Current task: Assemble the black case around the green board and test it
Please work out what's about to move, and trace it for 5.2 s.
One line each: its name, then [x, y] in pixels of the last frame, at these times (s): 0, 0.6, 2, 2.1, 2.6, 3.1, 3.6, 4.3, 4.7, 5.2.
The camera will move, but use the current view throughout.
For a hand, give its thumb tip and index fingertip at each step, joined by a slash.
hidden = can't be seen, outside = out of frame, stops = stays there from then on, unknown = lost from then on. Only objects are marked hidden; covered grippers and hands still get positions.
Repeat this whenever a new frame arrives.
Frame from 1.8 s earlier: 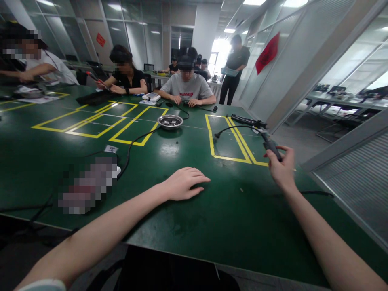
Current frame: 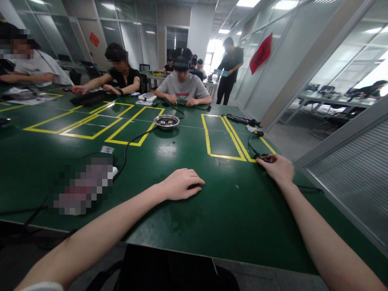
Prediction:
green circuit board with black power cord: [266, 158] hidden [201, 189] [201, 189] [204, 187] [201, 183] [198, 180] stops
black case top half: [267, 157] hidden [205, 173] [206, 172] [204, 172] [204, 167] stops
black case bottom half: [264, 162] hidden [201, 206] [201, 206] [200, 201] [197, 194] [197, 194] [199, 193] [204, 195] [199, 193]
left hand: [200, 189]/[204, 187] [200, 189]/[202, 189] [200, 204]/[204, 183] [199, 204]/[202, 182] [198, 196]/[198, 185] [188, 183]/[186, 185] [186, 181]/[187, 181] [192, 182]/[190, 175] stops

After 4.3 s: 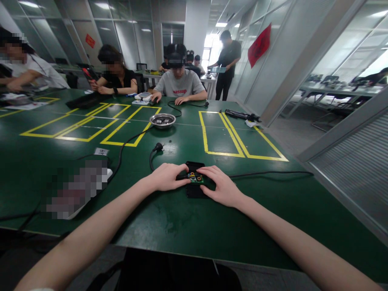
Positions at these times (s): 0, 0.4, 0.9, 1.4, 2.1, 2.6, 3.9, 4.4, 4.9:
green circuit board with black power cord: [195, 177] [196, 178] [195, 177] [195, 177] [195, 176] [198, 181] [197, 185] [196, 181] [195, 180]
black case bottom half: [196, 192] [202, 194] [197, 192] [196, 192] [197, 193] [197, 194] [197, 189] [196, 185] [195, 183]
left hand: [189, 181]/[187, 173] [189, 184]/[188, 174] [190, 182]/[188, 174] [189, 181]/[188, 173] [189, 181]/[188, 170] [192, 186]/[190, 178] [191, 189]/[189, 181] [183, 182]/[182, 183] [184, 179]/[184, 181]
right hand: [202, 186]/[194, 172] [208, 182]/[201, 172] [204, 188]/[202, 178] [204, 183]/[200, 175] [205, 184]/[201, 174] [212, 182]/[210, 184] [207, 181]/[211, 189] [205, 178]/[208, 185] [205, 174]/[207, 177]

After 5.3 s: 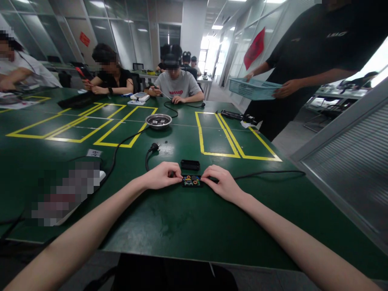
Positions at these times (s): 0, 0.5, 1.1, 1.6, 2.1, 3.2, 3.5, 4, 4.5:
black case top half: [190, 165] [190, 165] [192, 171] [191, 173] [193, 172] [194, 182] stops
left hand: [182, 180]/[178, 182] [182, 172]/[184, 166] [185, 176]/[183, 167] [183, 175]/[186, 168] [186, 176]/[188, 170] [187, 193]/[187, 182] [189, 191]/[188, 184] [194, 189]/[186, 185] [194, 190]/[188, 184]
right hand: [201, 178]/[203, 183] [200, 175]/[195, 167] [202, 173]/[202, 172] [201, 175]/[195, 167] [201, 176]/[198, 170] [198, 190]/[194, 181] [197, 192]/[194, 182] stops

